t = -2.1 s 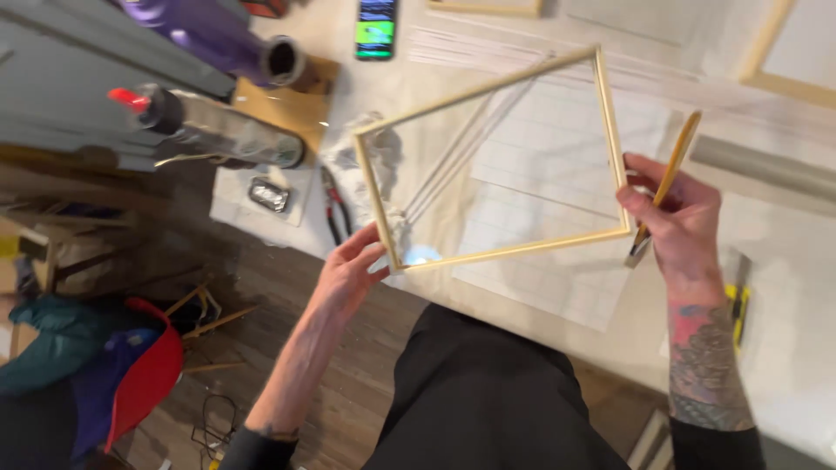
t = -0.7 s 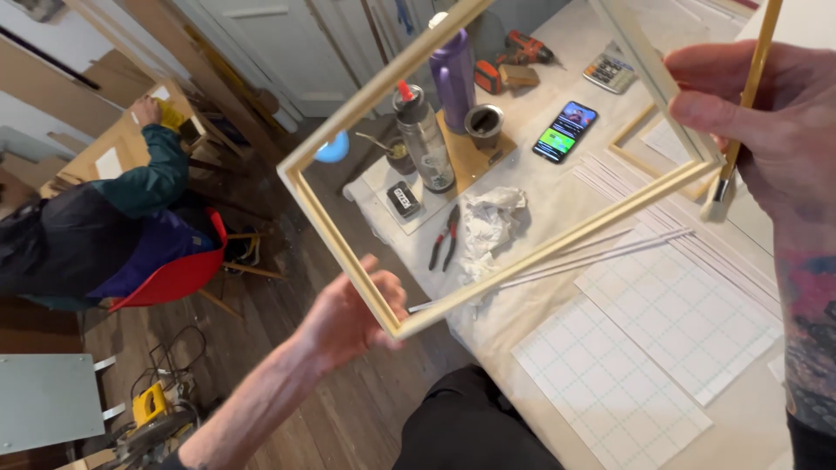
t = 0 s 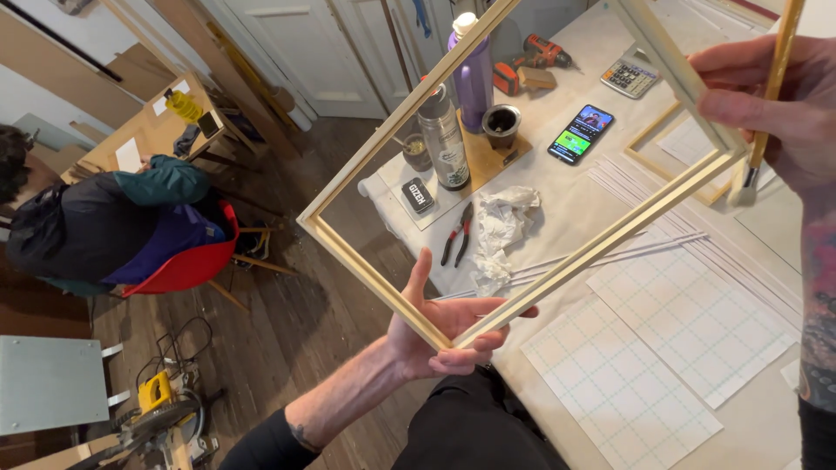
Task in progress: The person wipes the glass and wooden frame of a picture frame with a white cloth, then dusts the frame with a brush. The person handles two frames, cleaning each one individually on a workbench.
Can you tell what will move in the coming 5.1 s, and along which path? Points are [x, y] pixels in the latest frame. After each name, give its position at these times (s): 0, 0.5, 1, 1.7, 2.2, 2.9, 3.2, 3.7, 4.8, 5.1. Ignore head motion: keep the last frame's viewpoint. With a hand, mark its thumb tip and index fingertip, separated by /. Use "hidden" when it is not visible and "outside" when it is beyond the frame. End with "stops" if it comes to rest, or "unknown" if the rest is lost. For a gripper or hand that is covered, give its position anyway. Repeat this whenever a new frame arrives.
wooden picture frame with glass: [512, 170] [509, 126] [577, 84] [582, 106] [574, 110] [587, 113] [574, 102] [568, 92] [580, 105] [619, 126]
flat brush with yellow wooden handle: [771, 91] [740, 87] [703, 81] hidden hidden [516, 262] outside outside outside [543, 217]
left hand: [420, 249]/[531, 311] [419, 203]/[544, 268] [484, 163]/[611, 230] [475, 187]/[597, 258] [472, 186]/[588, 255] [477, 186]/[587, 261] [466, 176]/[586, 252] [458, 163]/[583, 237] [459, 174]/[584, 260] [463, 192]/[591, 293]

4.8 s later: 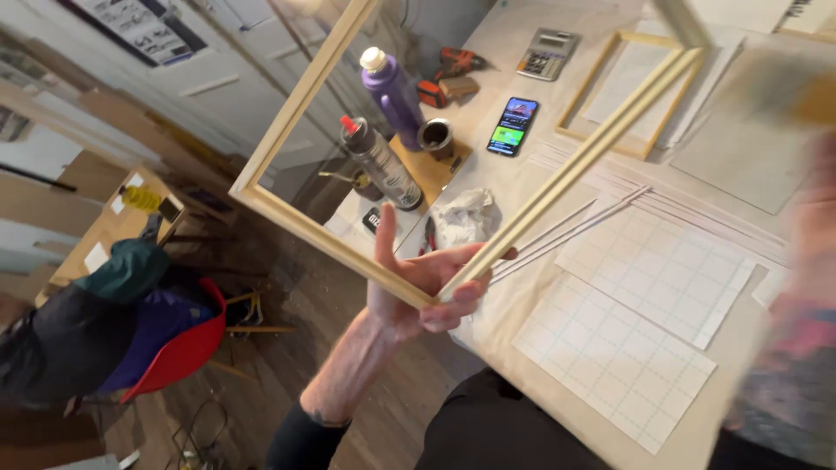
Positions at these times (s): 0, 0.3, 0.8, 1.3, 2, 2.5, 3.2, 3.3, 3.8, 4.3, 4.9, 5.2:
wooden picture frame with glass: [460, 120] [500, 129] [521, 136] [526, 138] [533, 153] [488, 126] [494, 134] [495, 139] [488, 129] [489, 132] [490, 117] [491, 119]
flat brush with yellow wooden handle: [803, 98] [475, 222] [464, 147] [429, 150] [439, 130] [431, 174] [406, 305] [466, 244] [635, 51] [491, 229] [415, 176] [511, 126]
left hand: [375, 209]/[512, 254] [385, 225]/[527, 282] [392, 228]/[548, 299] [398, 230]/[551, 309] [402, 239]/[552, 313] [391, 211]/[527, 264] [401, 228]/[504, 253] [403, 222]/[519, 257] [407, 214]/[537, 259] [408, 216]/[512, 235] [409, 204]/[522, 252] [407, 199]/[534, 249]
right hand: [809, 170]/[794, 154] [515, 182]/[503, 170] [515, 126]/[498, 114] [476, 136]/[465, 125] [498, 119]/[476, 107] unknown

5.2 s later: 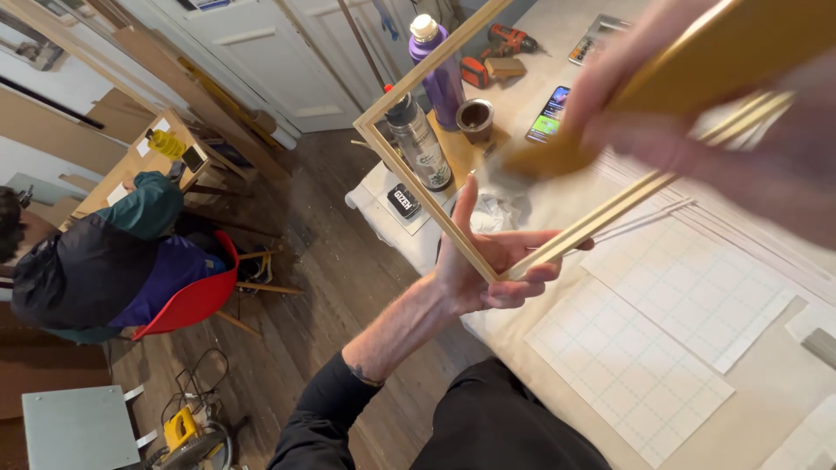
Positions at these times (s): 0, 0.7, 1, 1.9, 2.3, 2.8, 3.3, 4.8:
wooden picture frame with glass: [564, 98] [564, 101] [563, 92] [533, 86] [469, 91] [485, 121] [500, 143] [534, 131]
flat brush with yellow wooden handle: [634, 104] [582, 193] [537, 234] [779, 220] [633, 275] [704, 200] [489, 297] [484, 380]
left hand: [457, 174]/[585, 245] [461, 181]/[581, 253] [462, 169]/[575, 237] [421, 162]/[561, 231] [369, 181]/[487, 243] [382, 206]/[503, 256] [403, 218]/[514, 270] [429, 195]/[545, 263]
right hand: [582, 164]/[562, 149] [578, 228]/[561, 207] [550, 263]/[554, 237] [711, 233]/[701, 192] [627, 301]/[597, 253] [623, 273]/[618, 229] [509, 307]/[487, 277] [488, 392]/[482, 375]

